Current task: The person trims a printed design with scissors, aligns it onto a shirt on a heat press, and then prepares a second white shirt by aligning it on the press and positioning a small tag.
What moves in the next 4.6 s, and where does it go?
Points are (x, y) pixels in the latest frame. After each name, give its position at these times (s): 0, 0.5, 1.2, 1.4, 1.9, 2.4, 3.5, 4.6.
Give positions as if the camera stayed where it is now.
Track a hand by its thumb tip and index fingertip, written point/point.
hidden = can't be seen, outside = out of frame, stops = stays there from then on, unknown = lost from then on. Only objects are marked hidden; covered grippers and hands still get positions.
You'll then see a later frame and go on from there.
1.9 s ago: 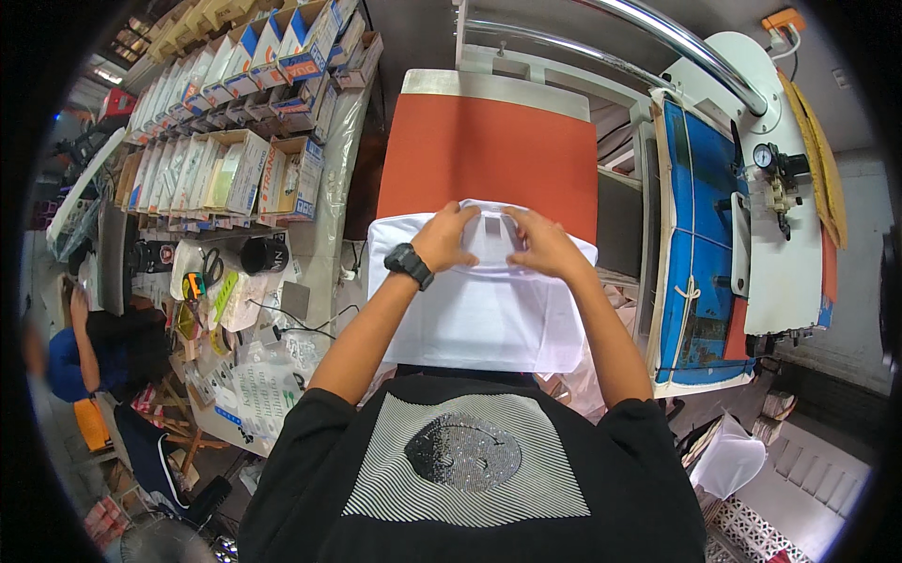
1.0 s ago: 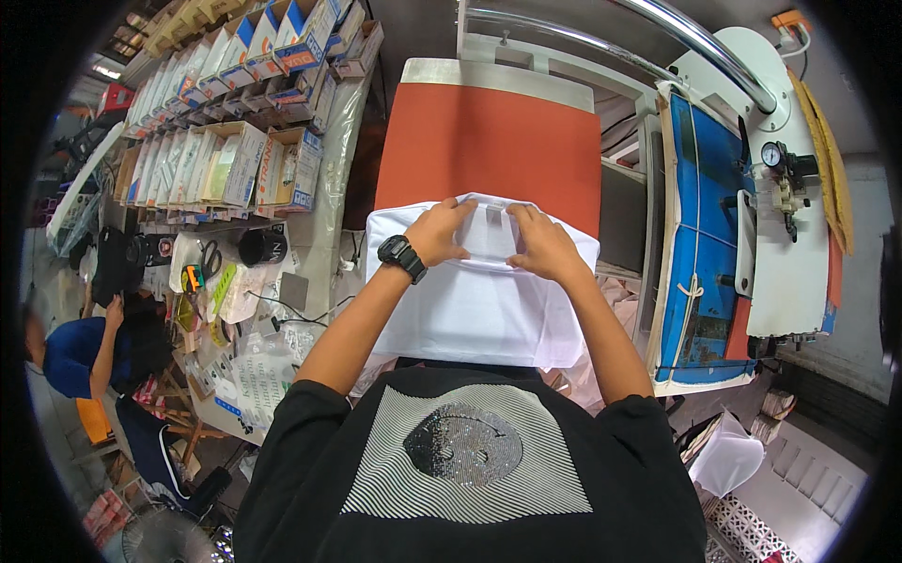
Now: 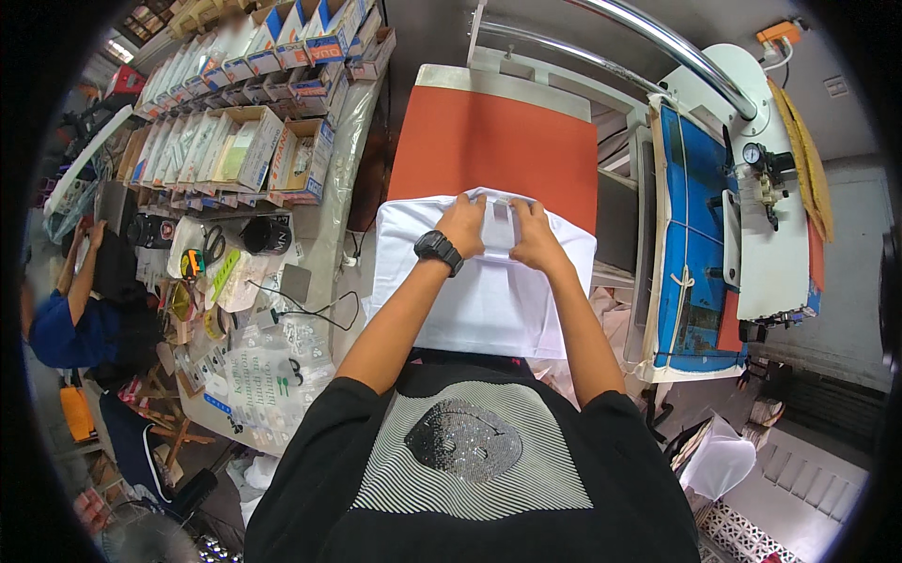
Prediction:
left hand: (475, 243)/(480, 192) (468, 231)/(472, 203) (454, 213)/(448, 167) (335, 208)/(332, 194) (182, 108)/(184, 106) (196, 66)/(197, 64) (174, 78)/(175, 76) (190, 73)/(194, 58)
right hand: (514, 251)/(513, 200) (508, 249)/(497, 200) (524, 239)/(513, 191) (546, 248)/(539, 199) (562, 239)/(563, 227) (570, 336)/(584, 324) (560, 371)/(568, 368) (553, 370)/(559, 372)

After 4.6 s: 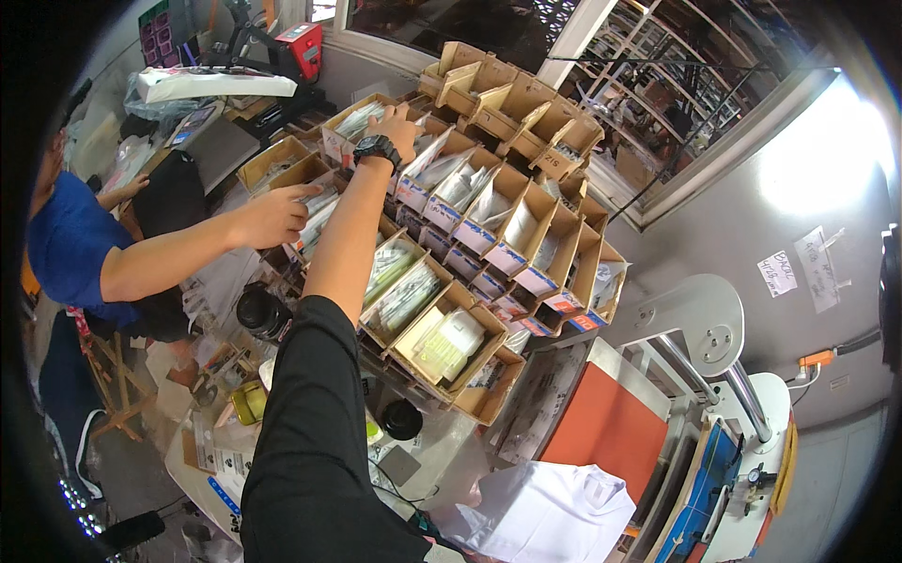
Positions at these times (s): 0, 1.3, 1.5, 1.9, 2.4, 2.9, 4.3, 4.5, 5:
small logo label transfer: hidden hidden hidden hidden hidden (514, 308) outside outside outside
left hand: (406, 151)/(418, 135) (404, 144)/(401, 124) (415, 141)/(406, 135) (421, 123)/(415, 124) (424, 121)/(416, 122) (514, 280)/(517, 280) outside outside outside
right hand: outside outside outside outside outside (614, 509)/(617, 502) outside outside (358, 523)/(348, 504)

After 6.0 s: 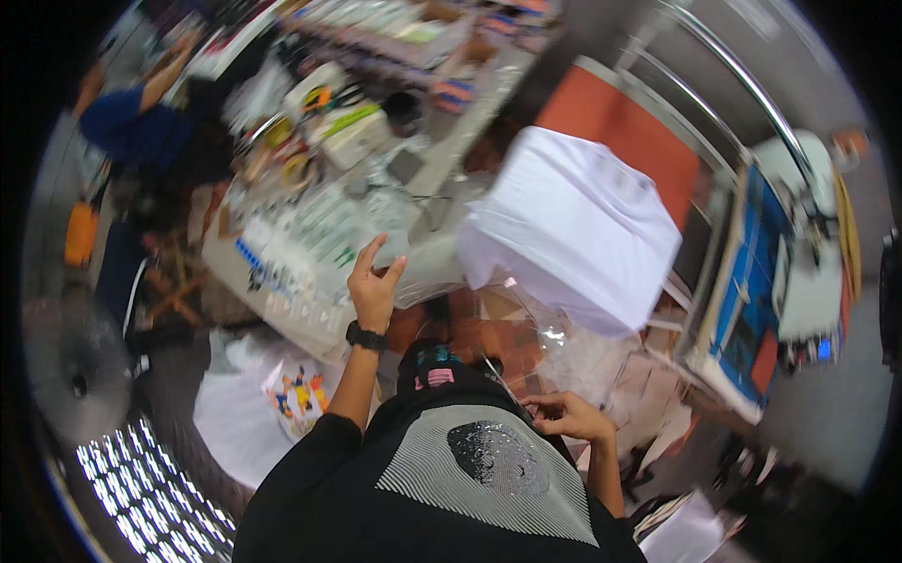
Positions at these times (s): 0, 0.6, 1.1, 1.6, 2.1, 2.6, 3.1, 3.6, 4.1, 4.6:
small logo label transfer: (386, 251) (733, 436) (739, 504) (732, 509) (726, 512) (723, 514) (712, 513) (694, 508) (704, 464) (724, 464)
black-handled scissors: (519, 401) (669, 500) (675, 531) (673, 539) (666, 541) (659, 534) (666, 540) (725, 557) (725, 542) (728, 546)
left hand: (403, 259)/(388, 236) (710, 456)/(746, 431) (714, 518)/(755, 498) (706, 523)/(749, 506) (699, 527)/(742, 507) (697, 527)/(739, 510) (687, 526)/(734, 502) (675, 526)/(707, 492) (695, 479)/(714, 438) (697, 482)/(719, 473)
right hand: (533, 423)/(522, 405) (620, 493)/(645, 469) (626, 516)/(654, 500) (629, 521)/(652, 509) (620, 518)/(649, 513) (614, 512)/(639, 508) (630, 517)/(651, 508) (691, 520)/(715, 506) (690, 505)/(713, 491) (693, 512)/(708, 494)

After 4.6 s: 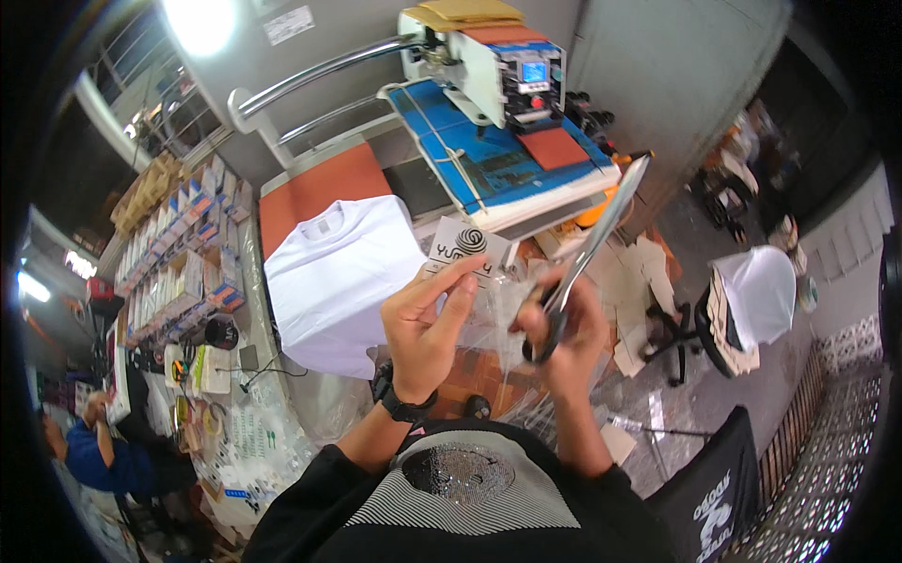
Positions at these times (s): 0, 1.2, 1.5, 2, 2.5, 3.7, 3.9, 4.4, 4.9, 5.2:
small logo label transfer: (467, 253) (456, 270) (464, 273) (477, 279) (380, 297) (271, 387) (307, 320) (329, 230) stops
black-handled scissors: (575, 270) (496, 360) (500, 358) (505, 349) (487, 348) (255, 415) stops
left hand: (478, 293)/(477, 262) (485, 304)/(461, 249) (491, 309)/(465, 254) (497, 313)/(477, 263) (410, 315)/(337, 279) (287, 390)/(287, 390) (320, 328)/(322, 327) (328, 256)/(326, 251) stops
right hand: (516, 310)/(535, 278) (471, 387)/(482, 361) (476, 386)/(485, 363) (479, 374)/(490, 350) (473, 358)/(493, 332) (283, 376)/(289, 378) (321, 316)/(325, 321) (341, 231)/(347, 233) (344, 234)/(350, 226) (346, 249)/(344, 235)

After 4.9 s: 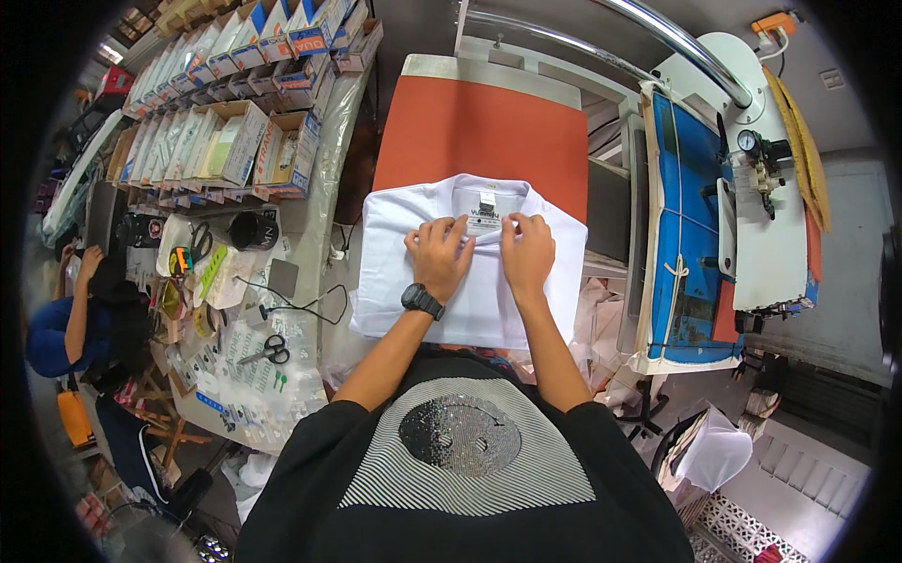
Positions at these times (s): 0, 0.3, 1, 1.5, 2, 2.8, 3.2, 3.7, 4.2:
left hand: (470, 241)/(465, 221) (465, 242)/(464, 222) (464, 241)/(464, 224) (461, 234)/(453, 193) (466, 232)/(461, 205) (456, 237)/(452, 234) (463, 234)/(460, 229) (399, 269)/(400, 251) (456, 246)/(460, 219)
right hand: (501, 225)/(511, 217) (492, 249)/(500, 227) (497, 249)/(503, 234) (500, 240)/(511, 206) (500, 240)/(507, 218) (505, 244)/(509, 237) (504, 236)/(508, 213) (687, 323)/(691, 313) (736, 327)/(747, 323)

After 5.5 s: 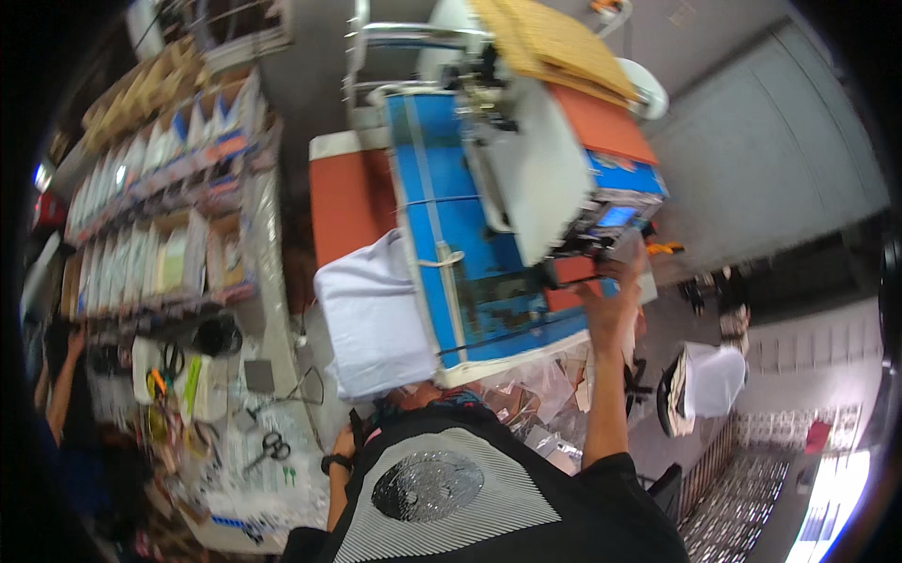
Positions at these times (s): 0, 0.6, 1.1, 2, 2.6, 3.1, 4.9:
blue and white heat press head: (514, 211) (466, 217) (428, 274) stops
navy printed T-shirt: hidden outside outside outside outside outside (413, 521)
translucent transfer film sheet: hidden outside outside outside outside (470, 469) hidden
left hand: (367, 423)/(369, 422) (368, 420)/(366, 419) (447, 409)/(443, 407) outside outside outside (467, 543)/(461, 537)
right hand: (574, 290)/(636, 246) (479, 299)/(549, 237) (554, 448)/(555, 443) outside outside (478, 432)/(476, 425) (314, 400)/(310, 396)

